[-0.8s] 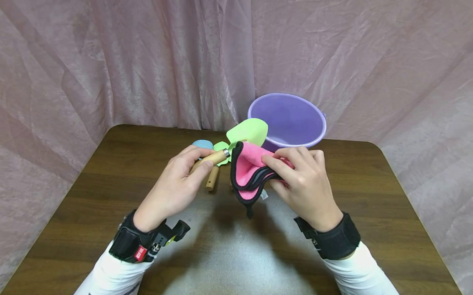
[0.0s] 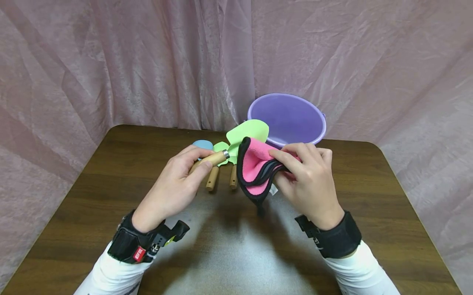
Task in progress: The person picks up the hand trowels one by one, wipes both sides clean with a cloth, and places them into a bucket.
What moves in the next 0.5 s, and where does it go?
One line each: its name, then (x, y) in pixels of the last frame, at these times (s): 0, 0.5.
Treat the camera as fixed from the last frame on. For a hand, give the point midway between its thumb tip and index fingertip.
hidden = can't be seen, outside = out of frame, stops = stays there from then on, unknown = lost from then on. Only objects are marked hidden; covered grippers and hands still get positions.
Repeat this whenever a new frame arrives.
pink cloth with black trim: (261, 167) (270, 160)
right hand: (270, 158) (282, 152)

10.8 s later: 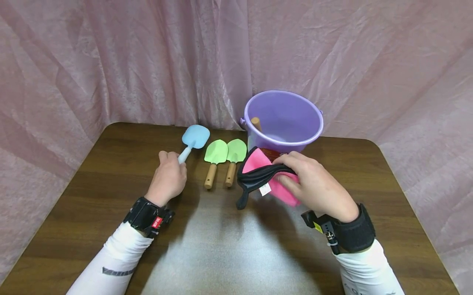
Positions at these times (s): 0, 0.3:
light blue trowel: (188, 148) (189, 139)

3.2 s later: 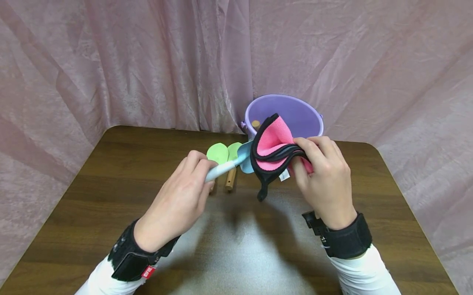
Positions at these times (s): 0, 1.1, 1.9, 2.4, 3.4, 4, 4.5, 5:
light blue trowel: (238, 161) (237, 157) (236, 164) (229, 169) (238, 165) stops
pink cloth with black trim: (276, 151) (280, 147) (264, 158) (257, 165) (266, 158) (275, 153) (269, 158) (263, 164)
right hand: (293, 146) (296, 147) (280, 153) (272, 158) (284, 151) (291, 148) (285, 153) (279, 157)

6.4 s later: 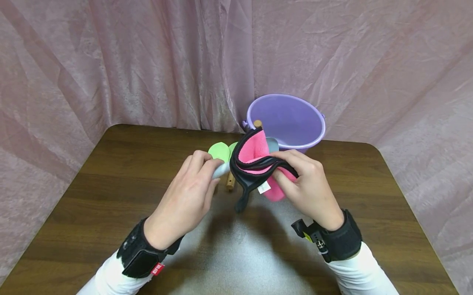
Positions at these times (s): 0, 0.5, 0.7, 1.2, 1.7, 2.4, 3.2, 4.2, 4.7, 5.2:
light blue trowel: (227, 167) (233, 163) (236, 161) (238, 160) (237, 157) (239, 156) (238, 154) (232, 147) stops
pink cloth with black trim: (258, 164) (260, 165) (263, 164) (269, 159) (275, 155) (275, 155) (260, 163) (248, 174) (254, 173) (263, 169)
left hand: (219, 171) (216, 170) (216, 169) (215, 170) (214, 168) (216, 168) (215, 167) (211, 162) (211, 163) (206, 162)
right hand: (268, 163) (275, 160) (277, 159) (285, 154) (289, 151) (287, 153) (271, 164) (266, 166) (273, 160) (280, 156)

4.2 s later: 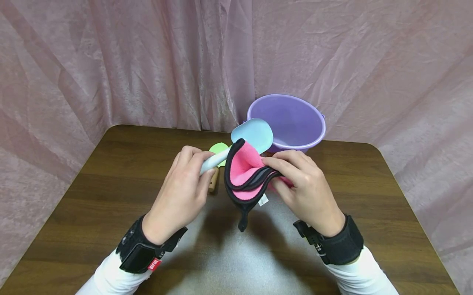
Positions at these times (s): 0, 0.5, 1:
pink cloth with black trim: (248, 175) (254, 173) (263, 170)
right hand: (266, 166) (273, 160) (281, 157)

